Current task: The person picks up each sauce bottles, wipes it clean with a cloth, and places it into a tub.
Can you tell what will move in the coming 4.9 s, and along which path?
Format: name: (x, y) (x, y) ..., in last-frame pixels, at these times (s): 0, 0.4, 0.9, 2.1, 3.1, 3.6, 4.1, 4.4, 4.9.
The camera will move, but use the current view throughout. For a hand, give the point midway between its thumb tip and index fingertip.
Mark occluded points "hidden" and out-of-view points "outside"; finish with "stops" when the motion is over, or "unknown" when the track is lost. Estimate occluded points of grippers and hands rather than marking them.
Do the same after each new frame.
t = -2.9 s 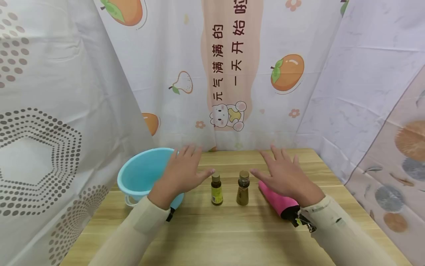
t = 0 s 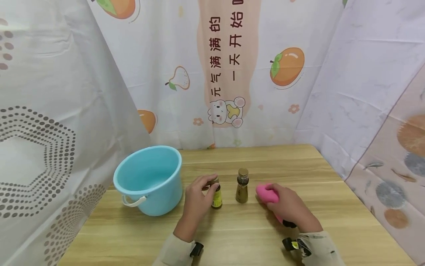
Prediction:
pink cloth with black edge: (270, 197) (258, 215) (252, 206) (236, 200) (237, 205) (238, 210) (238, 210) (238, 210) (238, 206)
brown sauce bottle with gold cap: (242, 186) (242, 186) (239, 182) (233, 176) stops
right hand: (267, 198) (251, 211) (244, 202) (230, 190) (229, 196) (231, 202) (231, 205) (231, 203) (231, 196)

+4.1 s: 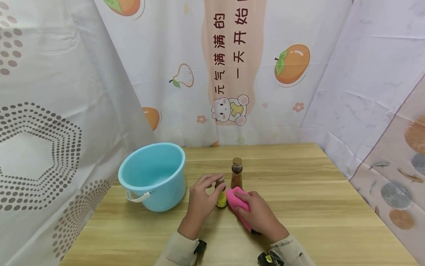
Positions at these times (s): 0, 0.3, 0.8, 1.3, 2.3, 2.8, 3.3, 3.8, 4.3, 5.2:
pink cloth with black edge: (241, 208) (241, 208) (241, 203) (241, 198) (242, 205) (242, 207) (242, 206) stops
right hand: (234, 203) (234, 201) (233, 194) (235, 190) (234, 196) (235, 200) (235, 198) (235, 192) stops

